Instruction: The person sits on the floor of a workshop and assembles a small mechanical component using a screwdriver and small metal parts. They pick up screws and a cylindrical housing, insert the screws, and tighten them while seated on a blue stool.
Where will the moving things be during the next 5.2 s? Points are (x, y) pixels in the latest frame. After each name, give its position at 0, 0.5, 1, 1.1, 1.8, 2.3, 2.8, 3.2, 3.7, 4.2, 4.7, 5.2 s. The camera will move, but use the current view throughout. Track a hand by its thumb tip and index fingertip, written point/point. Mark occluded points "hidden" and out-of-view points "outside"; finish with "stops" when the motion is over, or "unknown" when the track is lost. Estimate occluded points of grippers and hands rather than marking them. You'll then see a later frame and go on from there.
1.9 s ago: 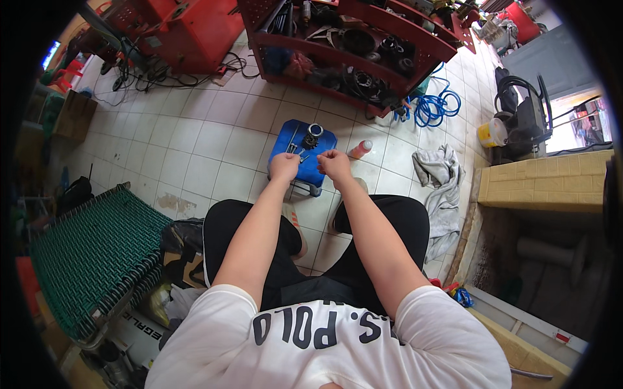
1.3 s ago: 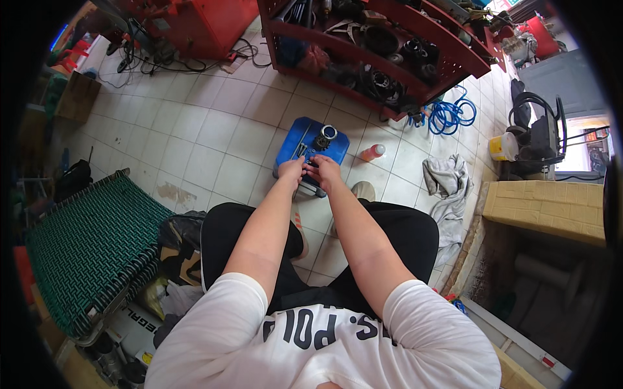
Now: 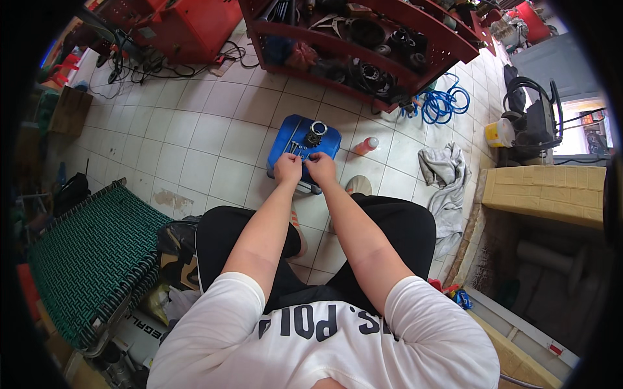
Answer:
cylindrical metal housing: (315, 133) (315, 133) (315, 133) (315, 133) (315, 133) (315, 133) (317, 134) (314, 134) (285, 88) (248, 117) (304, 120) (312, 127)
small silver bolt: hidden hidden hidden hidden hidden hidden hidden (336, 140) (376, 90) (369, 99) (371, 105) (353, 132)
left hand: (299, 157)/(295, 159) (309, 156)/(304, 156) (300, 157)/(298, 147) (301, 157)/(301, 146) (307, 159)/(305, 148) (301, 155)/(302, 145) (323, 143)/(311, 122) (323, 139)/(311, 123) (263, 79)/(275, 73) (226, 99)/(252, 89) (312, 123)/(301, 107) (312, 134)/(304, 118)
right hand: (308, 161)/(313, 157) (315, 157)/(314, 158) (313, 158)/(312, 159) (313, 158)/(312, 160) (314, 158)/(314, 160) (308, 159)/(314, 160) (340, 138)/(337, 141) (337, 138)/(334, 140) (378, 93)/(369, 88) (370, 103)/(362, 97) (372, 111)/(369, 105) (360, 138)/(354, 132)

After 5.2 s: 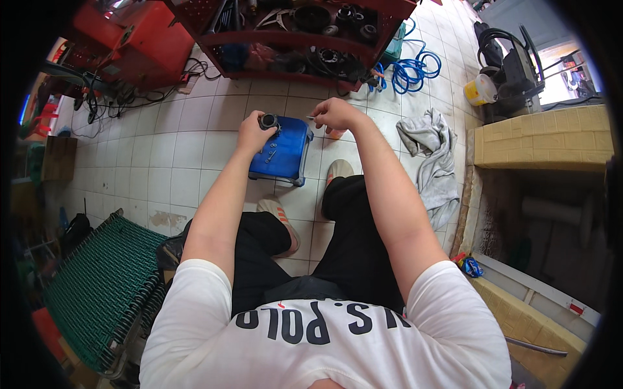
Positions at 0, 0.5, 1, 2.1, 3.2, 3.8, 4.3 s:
small silver bolt: (311, 118) (310, 117) (311, 117) (266, 120) (265, 127) (268, 125) (264, 120)
left hand: (274, 129)/(264, 116) (273, 140)/(261, 130) (273, 149)/(270, 146) (248, 128)/(250, 122) (258, 130)/(258, 123) (262, 129)/(260, 120) (258, 125)/(251, 115)
right hand: (319, 122)/(314, 118) (317, 122)/(313, 118) (318, 121)/(313, 118) (267, 124)/(268, 119) (270, 126)/(272, 130) (271, 126)/(275, 130) (269, 121)/(269, 128)

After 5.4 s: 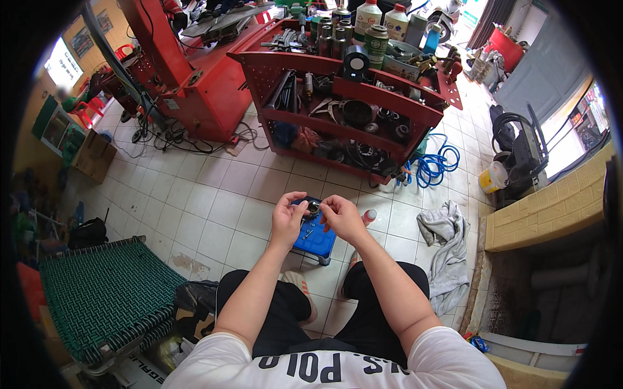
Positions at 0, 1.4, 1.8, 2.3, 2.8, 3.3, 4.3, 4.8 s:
left hand: (307, 203)/(303, 193) (306, 202)/(302, 196) (314, 206)/(313, 201) (303, 204)/(296, 194) (301, 205)/(290, 192) (302, 205)/(290, 192) (307, 207)/(295, 195) (306, 200)/(310, 204)

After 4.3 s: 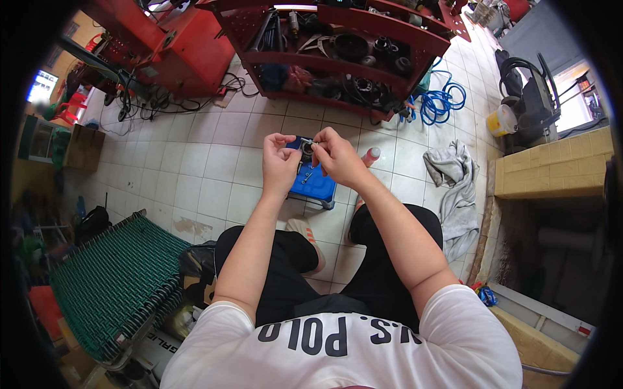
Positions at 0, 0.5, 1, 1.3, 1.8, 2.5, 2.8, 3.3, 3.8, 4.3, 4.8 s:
small silver bolt: (308, 140) (309, 146) (308, 152) (310, 149) (311, 148) (311, 150) (311, 149) (313, 147) (312, 144) (323, 126) (329, 116)
left hand: (301, 148)/(287, 136) (299, 140)/(304, 144) (300, 143)/(303, 156) (295, 139)/(302, 148) (298, 141)/(304, 148) (302, 145)/(305, 154) (302, 145)/(305, 155) (305, 146)/(305, 149) (304, 145)/(305, 145) (313, 168)/(294, 153) (312, 145)/(299, 139)
right hand: (314, 148)/(317, 146) (311, 152)/(315, 146) (308, 156)/(311, 151) (310, 154)/(314, 148) (310, 155)/(314, 148) (311, 155)/(315, 148) (311, 154)/(315, 148) (312, 154)/(316, 149) (315, 148)/(316, 144) (329, 129)/(329, 128) (335, 119)/(335, 120)

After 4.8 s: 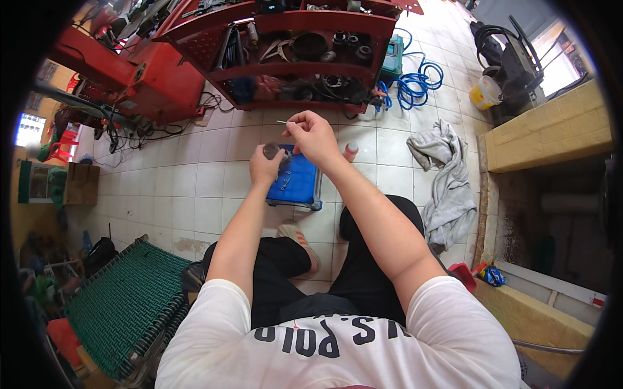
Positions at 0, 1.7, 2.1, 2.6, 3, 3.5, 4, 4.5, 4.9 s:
cylindrical metal housing: (274, 153) (242, 162) (242, 159) (245, 161) (247, 161) (245, 159) (239, 160) stops
small silver bolt: (283, 123) (265, 149) (269, 154) (272, 159) (273, 156) stops
left hand: (283, 151)/(270, 148) (265, 156)/(250, 151) (274, 163)/(249, 151) (274, 163)/(257, 151) (272, 161)/(265, 146) (272, 158)/(259, 142) (274, 160)/(252, 138) (271, 160)/(249, 138) (271, 157)/(246, 134)
right hand: (290, 124)/(291, 125) (272, 153)/(274, 148) (270, 156)/(271, 155) (271, 159)/(276, 165) (274, 155)/(281, 165) (276, 153)/(279, 162) (275, 150)/(275, 165) (276, 150)/(276, 163) (274, 153)/(275, 159)

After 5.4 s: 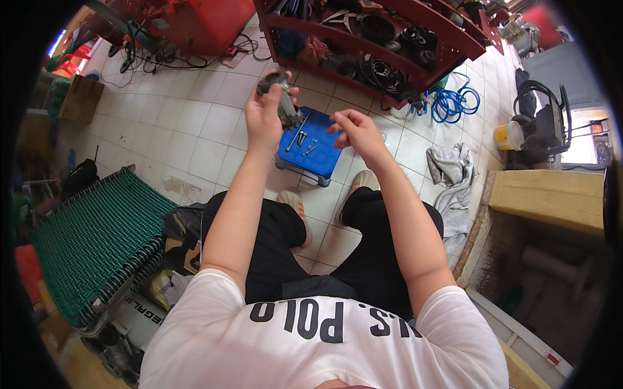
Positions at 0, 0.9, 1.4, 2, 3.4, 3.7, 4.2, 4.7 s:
cylindrical metal housing: (281, 99) (246, 89) (311, 112) (328, 126) (327, 128) (326, 124) stops
small silver bolt: (332, 119) (347, 109) (358, 102) (338, 127) hidden hidden hidden hidden
left hand: (276, 85)/(280, 74) (227, 75)/(246, 70) (323, 125)/(318, 92) (328, 139)/(333, 112) (327, 140)/(333, 112) (325, 136)/(329, 109) (327, 136)/(328, 109) (326, 133)/(326, 104)
right hand: (337, 114)/(332, 121) (322, 140)/(323, 135) (361, 108)/(361, 101) (341, 131)/(339, 128) (341, 126)/(339, 129) (340, 120)/(336, 132) (350, 110)/(342, 126) (341, 117)/(336, 131)

